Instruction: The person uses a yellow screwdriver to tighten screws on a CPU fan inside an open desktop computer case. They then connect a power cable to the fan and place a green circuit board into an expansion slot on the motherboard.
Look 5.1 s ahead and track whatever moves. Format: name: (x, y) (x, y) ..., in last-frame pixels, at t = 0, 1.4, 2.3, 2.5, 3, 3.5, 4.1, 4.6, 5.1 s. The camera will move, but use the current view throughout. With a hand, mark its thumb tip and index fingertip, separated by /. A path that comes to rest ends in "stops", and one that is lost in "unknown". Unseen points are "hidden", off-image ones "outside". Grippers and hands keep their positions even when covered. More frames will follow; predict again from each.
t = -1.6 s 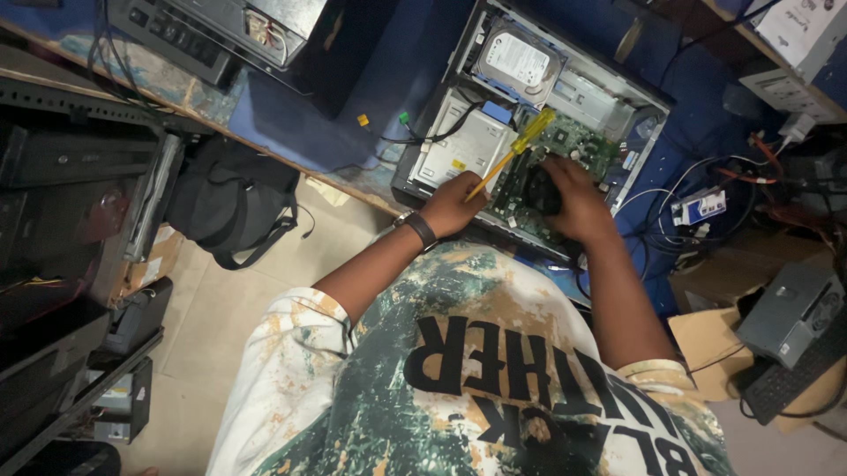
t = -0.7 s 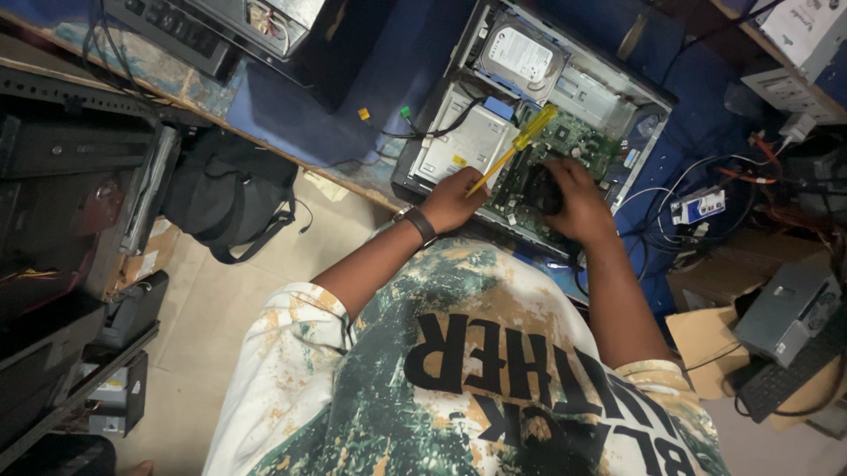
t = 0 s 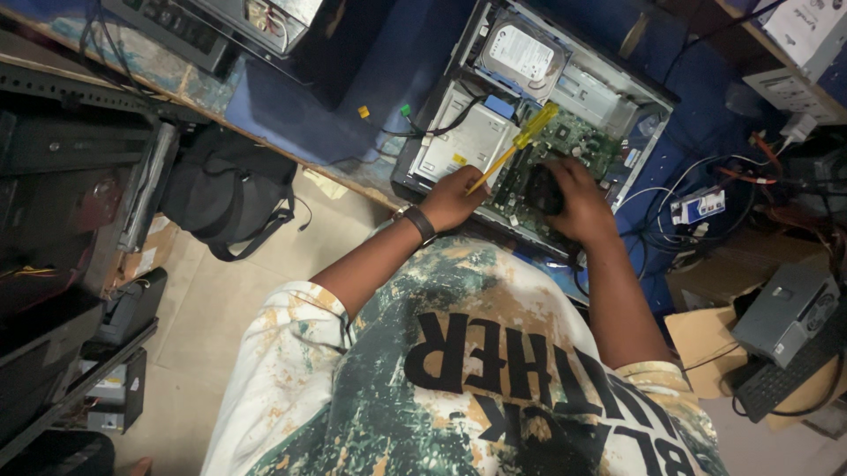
yellow screwdriver: (513, 148) (515, 146) (515, 144) (516, 144) (650, 193) (627, 221) (614, 214) (598, 213) (605, 214)
left hand: (488, 191)/(486, 186) (489, 192)/(486, 187) (490, 188)/(487, 180) (491, 186)/(484, 179) (568, 208)/(574, 202) (575, 215)/(582, 208) (564, 210)/(569, 204) (559, 213)/(568, 205) (560, 212)/(584, 200)
right hand: (548, 219)/(548, 161) (544, 221)/(546, 162) (544, 217)/(543, 159) (542, 224)/(551, 159) (675, 200)/(727, 168) (630, 236)/(669, 209) (619, 229)/(653, 201) (653, 253)/(657, 213) (627, 256)/(658, 242)

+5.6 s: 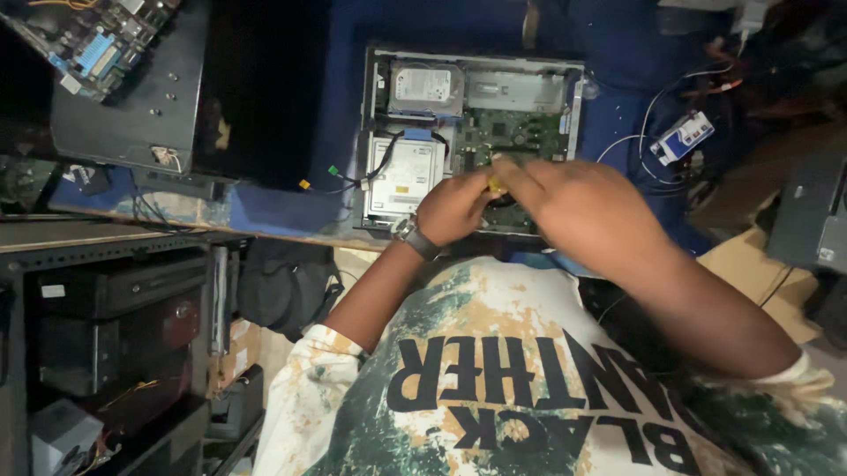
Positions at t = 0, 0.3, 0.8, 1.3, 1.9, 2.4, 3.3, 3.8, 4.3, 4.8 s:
yellow screwdriver: (496, 182) (504, 174) hidden hidden hidden (575, 138) hidden hidden hidden hidden
left hand: (494, 194)/(498, 178) (511, 194)/(504, 171) (508, 216)/(509, 191) (499, 214)/(503, 187) (555, 180)/(553, 157) (570, 154)/(574, 134) (574, 159)/(581, 134) (554, 151)/(563, 121) (555, 161)/(567, 121) (564, 161)/(579, 145)
right hand: (539, 201)/(505, 154) (509, 186)/(538, 172) (509, 216)/(522, 186) (496, 209)/(508, 178) (581, 180)/(569, 148) (599, 150)/(591, 107) (591, 157)/(584, 125) (609, 161)/(601, 124) (614, 163)/(613, 130) (605, 155)/(610, 135)

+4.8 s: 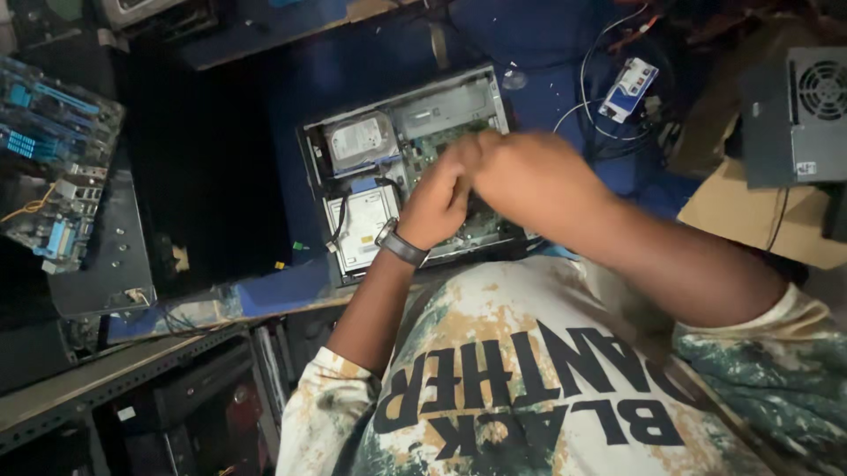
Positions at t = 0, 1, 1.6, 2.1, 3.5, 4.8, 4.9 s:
yellow screwdriver: hidden hidden (462, 171) hidden hidden (452, 156) (455, 155)
left hand: (469, 179)/(475, 161) (476, 177)/(471, 175) (472, 168)/(468, 148) (464, 166)/(463, 148) (465, 170)/(458, 141) (463, 169)/(458, 145) (466, 163)/(456, 150)
right hand: (480, 173)/(482, 151) (441, 179)/(470, 155) (446, 191)/(465, 158) (464, 171)/(479, 153) (473, 188)/(441, 153) (438, 156)/(471, 147) (443, 159)/(476, 146)

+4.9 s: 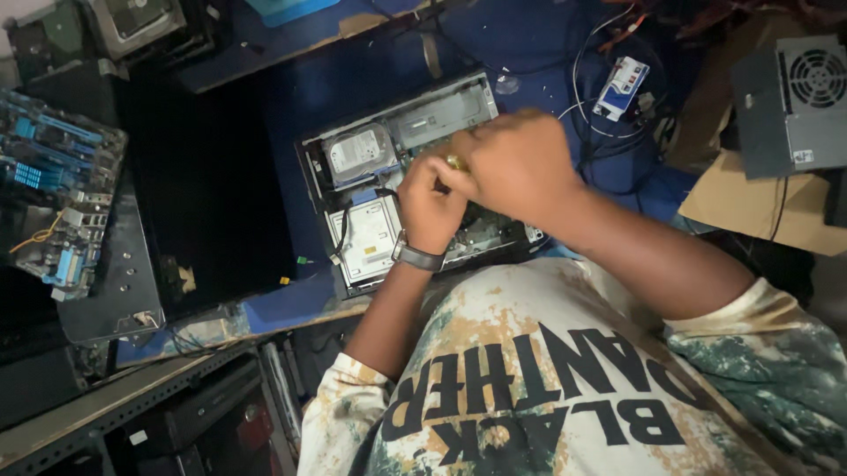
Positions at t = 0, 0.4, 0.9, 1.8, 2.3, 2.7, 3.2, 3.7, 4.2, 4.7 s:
yellow screwdriver: (453, 163) (451, 162) (450, 161) (492, 222) (486, 220) (487, 219) (489, 225) (490, 230) (484, 226) (485, 220)
left hand: (464, 170)/(454, 158) (469, 170)/(455, 166) (456, 178)/(457, 155) (493, 234)/(497, 208) (485, 232)/(486, 207) (487, 231)/(491, 206) (491, 240)/(487, 218) (500, 246)/(490, 219) (500, 246)/(497, 232) (482, 234)/(479, 198)
right hand: (441, 167)/(473, 153) (461, 166)/(463, 147) (443, 181)/(447, 159) (479, 243)/(486, 214) (471, 242)/(478, 215) (472, 241)/(478, 210) (477, 249)/(458, 231) (478, 255)/(500, 226) (473, 239)/(500, 219) (476, 239)/(515, 229)

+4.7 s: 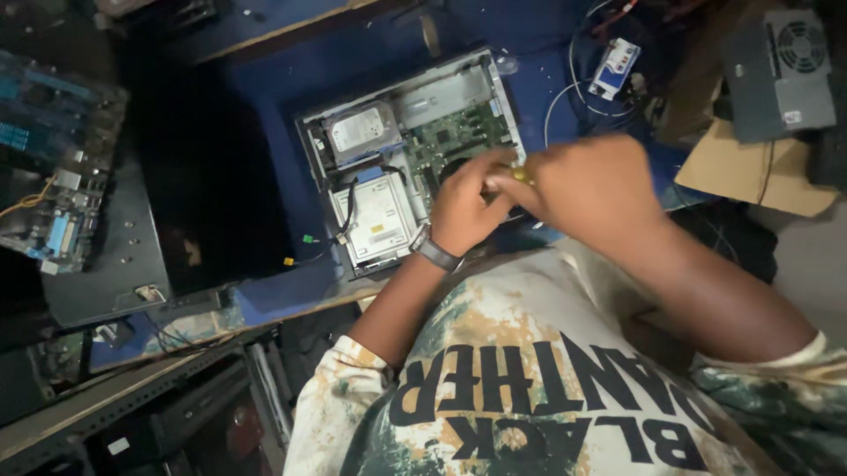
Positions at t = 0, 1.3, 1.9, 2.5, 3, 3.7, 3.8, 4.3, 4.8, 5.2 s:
yellow screwdriver: (516, 175) (529, 178) (537, 170) (528, 177) (540, 173) (517, 184) (521, 184) (517, 172) (497, 168) (511, 168)
left hand: (510, 191)/(508, 154) (519, 195)/(510, 173) (527, 195)/(514, 168) (527, 192)/(523, 166) (530, 192)/(514, 179) (526, 191)/(516, 173) (525, 198)/(519, 172) (524, 190)/(519, 172) (509, 177)/(505, 154) (511, 183)/(510, 160)
right hand: (512, 190)/(547, 181) (509, 177)/(549, 176) (512, 168)/(546, 168) (515, 191)/(522, 166) (508, 181)/(541, 175) (519, 208)/(515, 178) (530, 203)/(523, 172) (515, 180)/(530, 166) (503, 200)/(496, 169) (492, 169)/(536, 164)

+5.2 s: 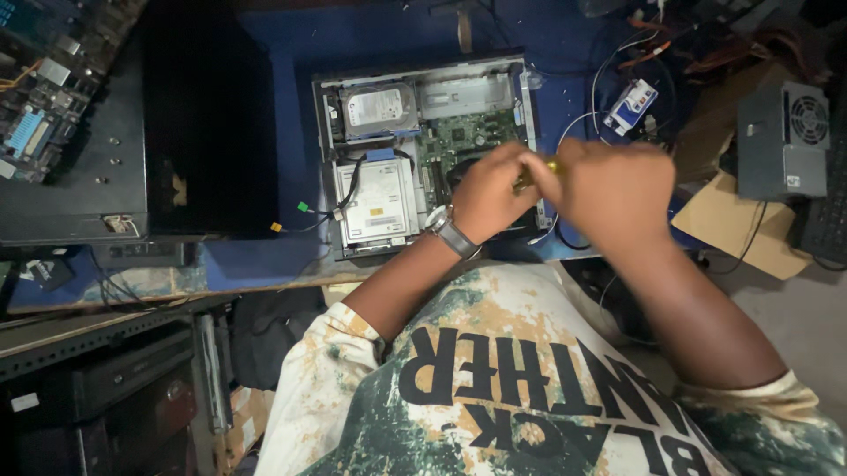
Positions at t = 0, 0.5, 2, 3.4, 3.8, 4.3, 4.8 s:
yellow screwdriver: (545, 168) (548, 165) hidden (512, 184) (506, 183) (493, 179) (499, 184)
left hand: (539, 185)/(544, 161) (538, 189)/(547, 167) (548, 184)/(539, 178) (500, 203)/(508, 175) (495, 198)/(503, 175) (487, 194)/(498, 166) (496, 199)/(487, 166)
right hand: (530, 164)/(575, 167) (534, 167)/(563, 156) (547, 187)/(543, 160) (492, 190)/(507, 172) (487, 190)/(500, 169) (495, 190)/(485, 155) (483, 175)/(524, 183)

